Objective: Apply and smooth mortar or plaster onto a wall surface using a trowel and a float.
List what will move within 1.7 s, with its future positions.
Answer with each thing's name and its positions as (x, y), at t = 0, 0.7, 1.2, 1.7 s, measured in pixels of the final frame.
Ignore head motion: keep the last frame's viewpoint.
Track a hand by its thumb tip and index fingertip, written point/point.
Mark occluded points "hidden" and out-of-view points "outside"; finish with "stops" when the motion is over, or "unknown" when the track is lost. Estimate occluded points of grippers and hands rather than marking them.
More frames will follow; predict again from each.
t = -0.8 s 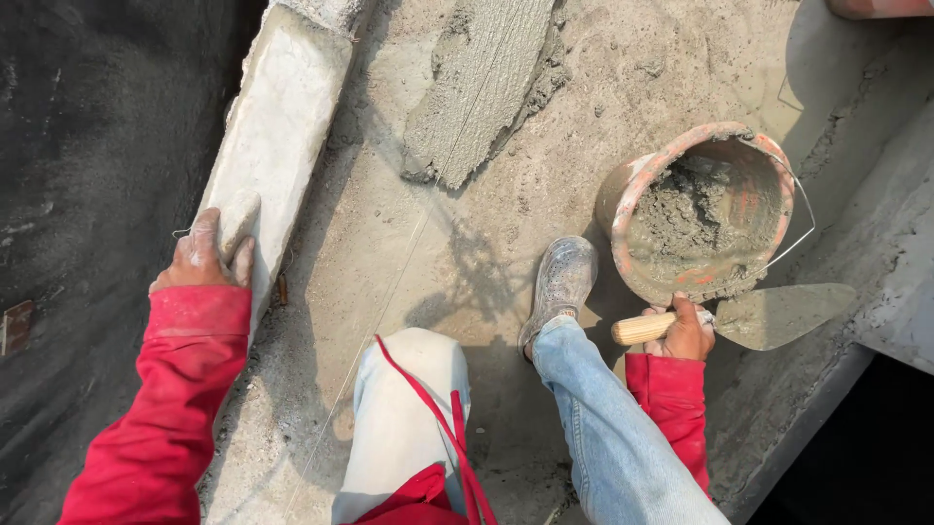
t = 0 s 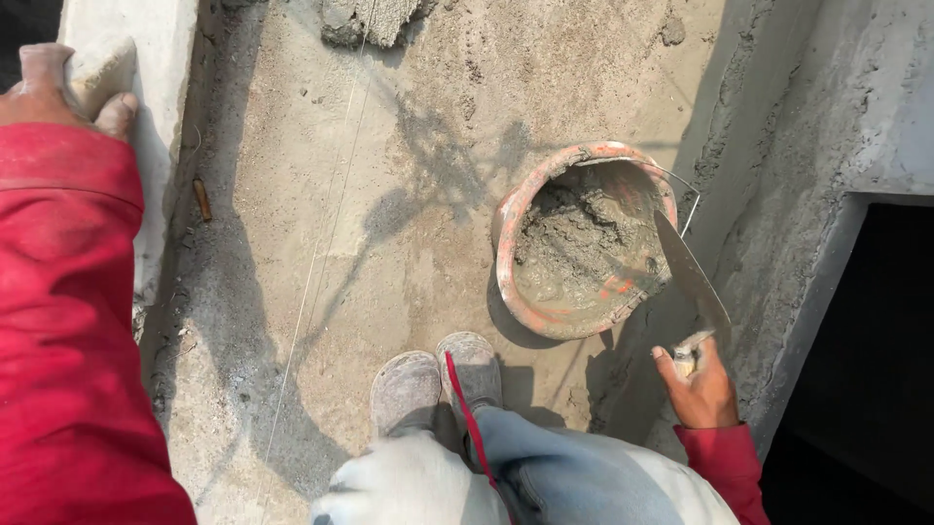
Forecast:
steel trowel with wooden handle: (695, 299) (635, 209) (643, 228) (615, 189)
left hand: (142, 112)/(75, 75) (122, 114)/(45, 71) (115, 98)/(37, 59) (126, 114)/(38, 62)
right hand: (659, 352)/(676, 350) (643, 250)/(658, 217) (647, 270)/(656, 244) (627, 244)/(637, 206)

